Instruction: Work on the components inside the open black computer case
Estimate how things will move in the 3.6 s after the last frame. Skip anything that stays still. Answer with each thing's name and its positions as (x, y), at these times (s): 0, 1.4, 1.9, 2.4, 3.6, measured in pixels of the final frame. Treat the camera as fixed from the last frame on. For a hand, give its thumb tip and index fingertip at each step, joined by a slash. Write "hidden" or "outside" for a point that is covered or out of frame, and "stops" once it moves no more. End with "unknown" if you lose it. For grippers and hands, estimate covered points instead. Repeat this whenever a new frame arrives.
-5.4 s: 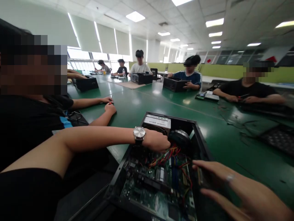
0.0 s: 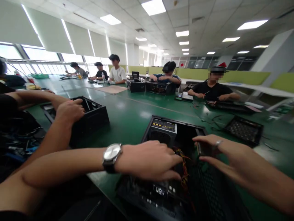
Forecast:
black computer case with black fan: (172, 169) (172, 169) (172, 169) (155, 149) (82, 112)
CPU cooler with black fan: hidden (159, 158) (153, 146) (148, 136) hidden
left hand: (179, 183)/(180, 166) (152, 167)/(163, 152) (174, 196)/(176, 170) (146, 181)/(150, 168) (154, 124)/(157, 120)
right hand: (201, 158)/(190, 147) (188, 173)/(178, 170) unknown

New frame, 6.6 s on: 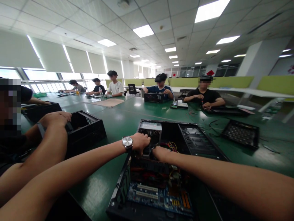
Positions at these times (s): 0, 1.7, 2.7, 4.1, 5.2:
black computer case with blue motherboard: (168, 172) (138, 133) (70, 140) stops
small flat processor chip: hidden hidden (185, 164) (207, 156) hidden
left hand: (140, 156)/(148, 143) (116, 140)/(120, 135) (160, 166)/(164, 161) (173, 180)/(167, 171) (138, 163)/(153, 154)

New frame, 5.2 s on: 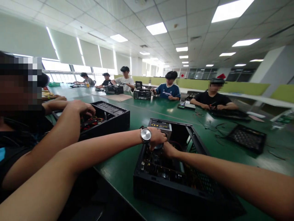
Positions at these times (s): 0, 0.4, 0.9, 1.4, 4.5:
black computer case with black fan: (174, 166) (174, 166) (174, 166) (167, 147) (88, 120)
small flat processor chip: hidden hidden (235, 178) hidden (186, 154)
left hand: (150, 149)/(163, 144) (156, 149)/(167, 149) (164, 158)/(174, 151) (172, 171)/(173, 151) (176, 157)/(179, 152)
right hand: (157, 152)/(157, 148) (187, 149)/(183, 148) (240, 175)/(228, 169) (199, 157)/(199, 153) (187, 154)/(183, 153)

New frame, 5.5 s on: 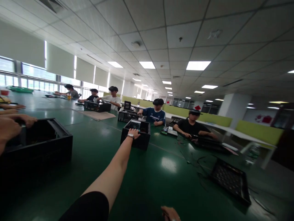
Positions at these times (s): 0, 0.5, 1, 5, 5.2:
black computer case with teal fan: (138, 144) (136, 157) (12, 163) stops
CPU cooler with teal fan: hidden (133, 149) outside (19, 151) (19, 151)

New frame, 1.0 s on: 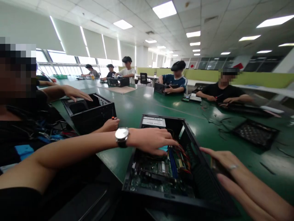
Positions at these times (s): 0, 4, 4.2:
CPU cooler with teal fan: (161, 147) (89, 113) (89, 113)
left hand: (167, 159)/(179, 150) (173, 149)/(176, 147) (171, 141)/(173, 138)

